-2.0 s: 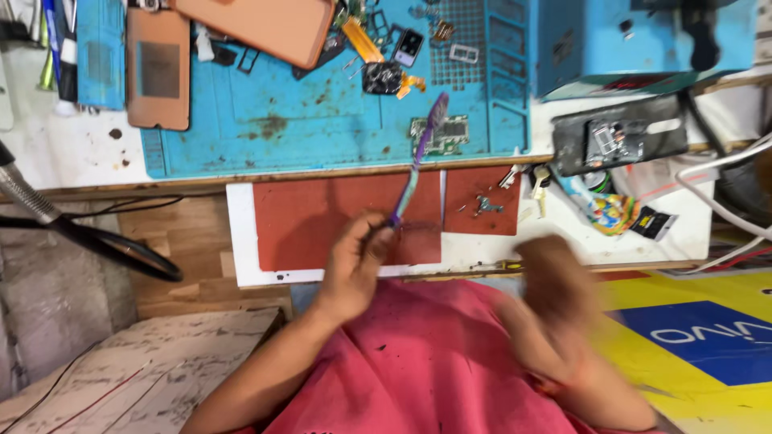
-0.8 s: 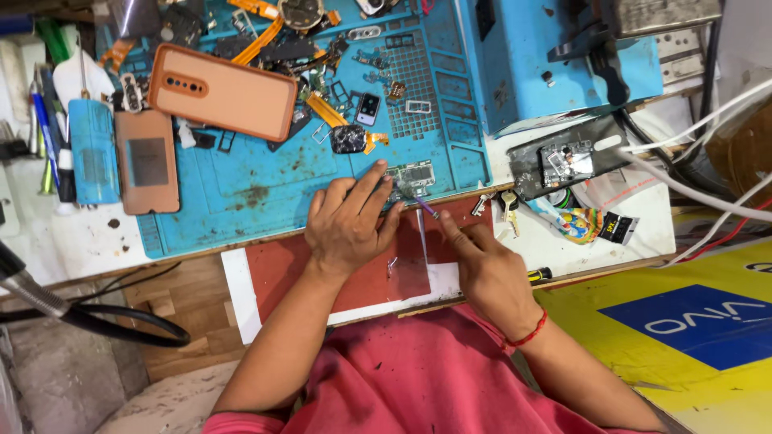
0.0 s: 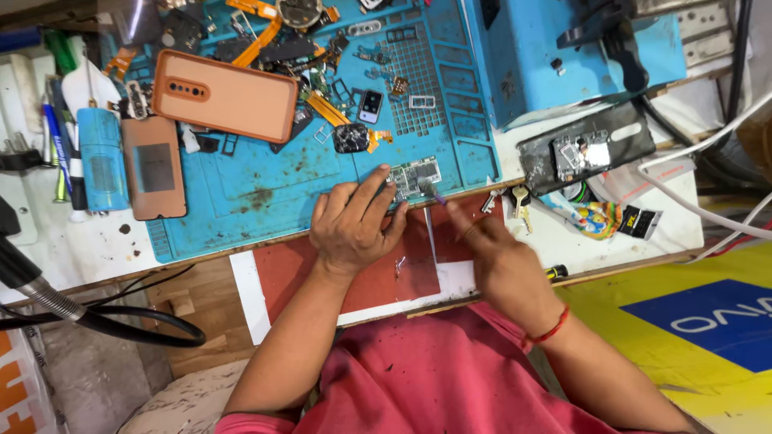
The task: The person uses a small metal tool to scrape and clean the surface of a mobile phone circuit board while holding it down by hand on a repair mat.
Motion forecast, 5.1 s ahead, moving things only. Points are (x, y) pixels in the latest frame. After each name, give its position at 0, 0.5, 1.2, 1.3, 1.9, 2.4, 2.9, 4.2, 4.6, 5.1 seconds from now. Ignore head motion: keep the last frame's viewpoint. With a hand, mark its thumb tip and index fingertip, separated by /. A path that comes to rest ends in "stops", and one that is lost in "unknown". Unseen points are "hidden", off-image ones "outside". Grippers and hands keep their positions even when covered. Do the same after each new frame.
purple toothbrush: (449, 207) (456, 184) (445, 176) (420, 198) (462, 182) (444, 200) (437, 208) (447, 193) (450, 185) (451, 185)
left hand: (402, 199)/(389, 186) (402, 198)/(389, 184) (403, 195)/(387, 187) (402, 193)/(388, 188) (401, 201)/(388, 198) (409, 202)/(392, 152) (412, 199)/(387, 159) (426, 206)/(390, 164) (429, 198)/(395, 159) (421, 203)/(384, 173)
right hand: (482, 252)/(453, 204) (485, 227)/(462, 182) (478, 215)/(447, 170) (466, 239)/(424, 198) (487, 222)/(462, 177) (476, 242)/(446, 192) (480, 249)/(441, 209) (478, 239)/(454, 188) (486, 241)/(464, 181) (470, 242)/(461, 193)

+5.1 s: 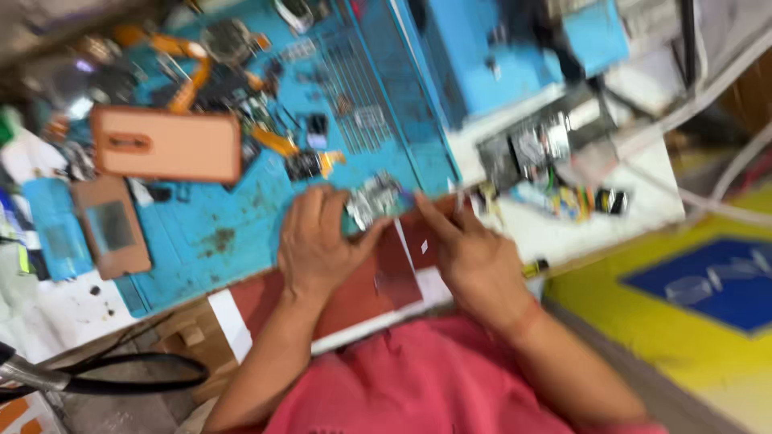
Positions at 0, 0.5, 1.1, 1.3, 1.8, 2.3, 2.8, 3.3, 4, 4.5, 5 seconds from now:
purple toothbrush: (414, 198) (412, 203) (402, 223) (391, 232) (408, 224) (421, 199) (419, 190) (420, 197) (410, 207) (416, 183) (407, 189)
left hand: (387, 221)/(344, 198) (376, 229)/(342, 195) (371, 231)/(344, 190) (362, 228)/(340, 191) (378, 235)/(352, 197) (379, 229)/(354, 188) (379, 226)/(352, 192) (376, 225)/(347, 189) (374, 229)/(349, 192) (376, 226)/(350, 190) (375, 223)/(347, 180)
right hand: (443, 250)/(425, 203) (449, 243)/(414, 199) (434, 262)/(403, 217) (428, 264)/(398, 230) (449, 258)/(411, 219) (449, 236)/(425, 198) (448, 228)/(422, 189) (447, 236)/(420, 195) (449, 244)/(414, 204) (447, 223)/(421, 185) (445, 228)/(408, 186)

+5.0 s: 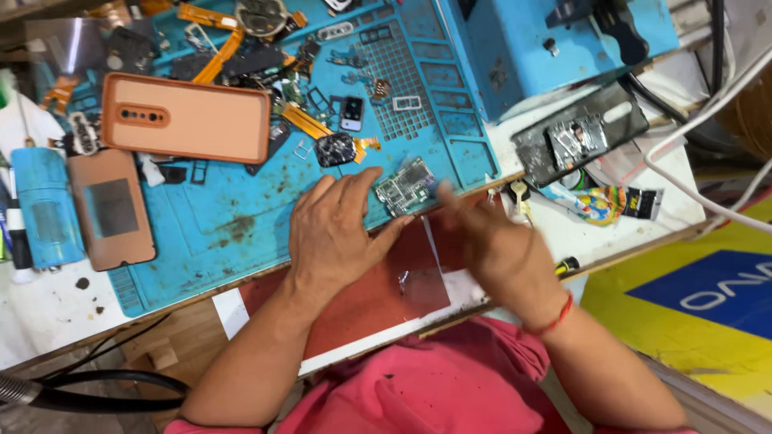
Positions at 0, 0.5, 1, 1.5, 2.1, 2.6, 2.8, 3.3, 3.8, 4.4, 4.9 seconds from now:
purple toothbrush: (440, 189) (439, 217) (445, 220) (434, 184) (439, 209) (413, 225) (438, 203) (439, 219) (425, 235) (452, 212) (443, 216)
green phone circuit board: (405, 187) (407, 192) (408, 197) (405, 199) (400, 196) (402, 194) (403, 196) (403, 195) (403, 199) (404, 203) (407, 205)
left hand: (404, 223)/(378, 175) (405, 227)/(381, 185) (408, 229)/(383, 188) (405, 227)/(382, 190) (397, 230)/(375, 191) (396, 230)/(378, 192) (401, 230)/(380, 193) (401, 231)/(379, 196) (400, 236)/(376, 192) (402, 237)/(378, 197) (406, 239)/(381, 201)
right hand: (477, 233)/(443, 185) (473, 264)/(441, 220) (478, 267)/(449, 219) (459, 236)/(441, 186) (479, 252)/(442, 209) (449, 266)/(417, 227) (472, 245)/(440, 201) (469, 260)/(443, 220) (456, 272)/(426, 239) (486, 262)/(459, 213) (478, 251)/(445, 210)

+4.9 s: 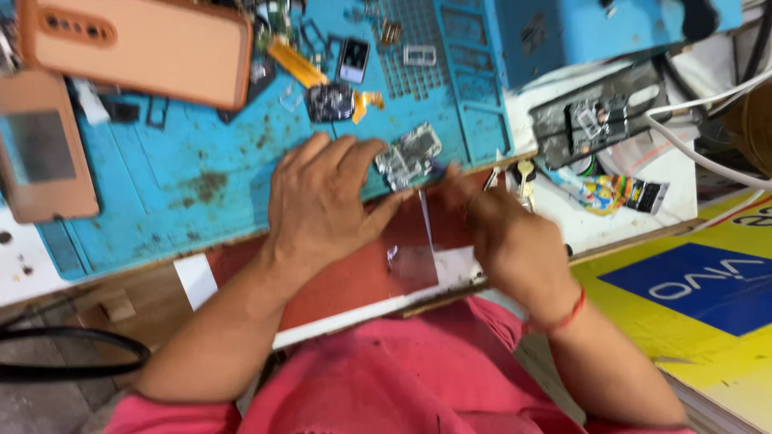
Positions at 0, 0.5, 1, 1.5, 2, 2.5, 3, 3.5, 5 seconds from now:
purple toothbrush: (448, 172) (456, 154) (463, 159) (447, 156) (448, 177) (436, 158) (410, 167) (411, 185) (431, 168)
green phone circuit board: (409, 156) (411, 160) (410, 159) (408, 157) (406, 152) (398, 139) (396, 143) (400, 145) (403, 145)
left hand: (404, 195)/(379, 147) (405, 200)/(380, 152) (404, 202)/(377, 152) (410, 191)/(380, 143) (407, 187)/(383, 140) (396, 176)/(367, 127) (394, 179)/(369, 133) (391, 183)/(373, 140) (401, 189)/(377, 130)
right hand: (481, 215)/(452, 166) (486, 193)/(460, 151) (495, 208)/(469, 159) (471, 210)/(455, 156) (484, 240)/(461, 178) (457, 205)/(441, 155) (446, 228)/(421, 169) (451, 240)/(420, 187) (466, 217)/(435, 168)

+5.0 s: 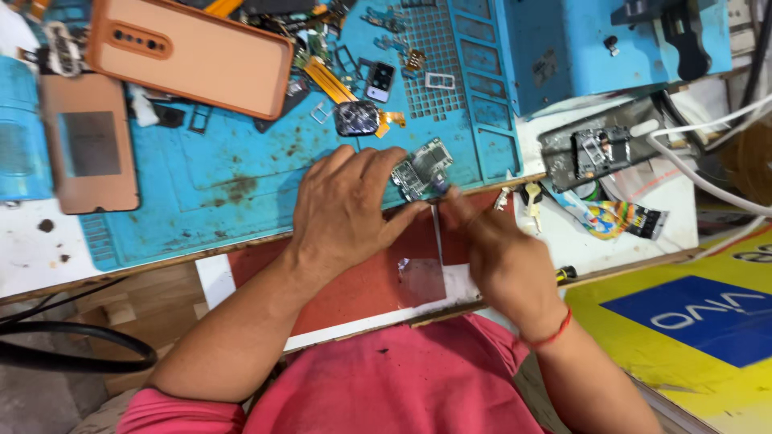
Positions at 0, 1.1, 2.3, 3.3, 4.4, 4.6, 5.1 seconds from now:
purple toothbrush: (446, 190) (434, 191) (505, 202) (468, 226) (458, 219) (469, 212) (459, 218)
green phone circuit board: (421, 169) (409, 171) (409, 171) (432, 192) (436, 190) stops
black rounded electronic module with orange ribbon: (357, 118) (357, 118) (357, 118) (360, 137) (362, 108) stops
right hand: (478, 237)/(450, 190) (462, 234)/(440, 190) (507, 237)/(504, 203) (484, 266)/(470, 217) (491, 256)/(469, 210) (494, 254)/(477, 209) (502, 254)/(472, 213)

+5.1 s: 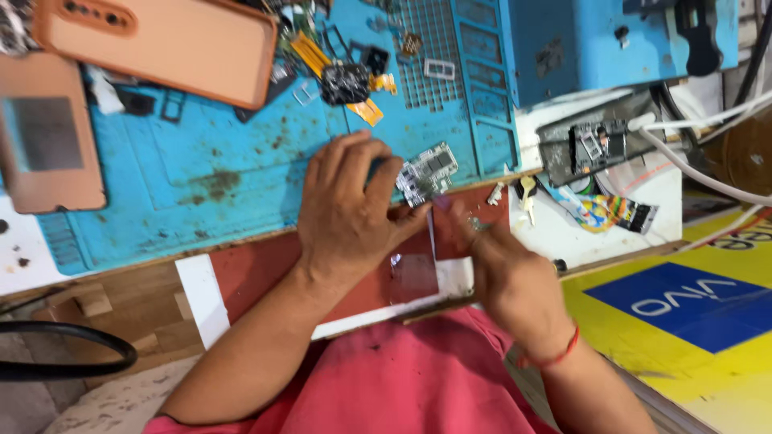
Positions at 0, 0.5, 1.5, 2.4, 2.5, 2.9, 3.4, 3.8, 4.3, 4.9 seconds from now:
purple toothbrush: (446, 205) (431, 214) (453, 193) (466, 222) (443, 174) (436, 204) (417, 208) (454, 170) (458, 184) (458, 200)
right hand: (491, 242)/(461, 201) (479, 250)/(451, 203) (483, 246)/(457, 202) (483, 262)/(470, 209) (477, 237)/(464, 185) (477, 244)/(455, 195) (468, 248)/(437, 201) (489, 221)/(457, 178) (486, 229)/(464, 183) (481, 246)/(457, 204)

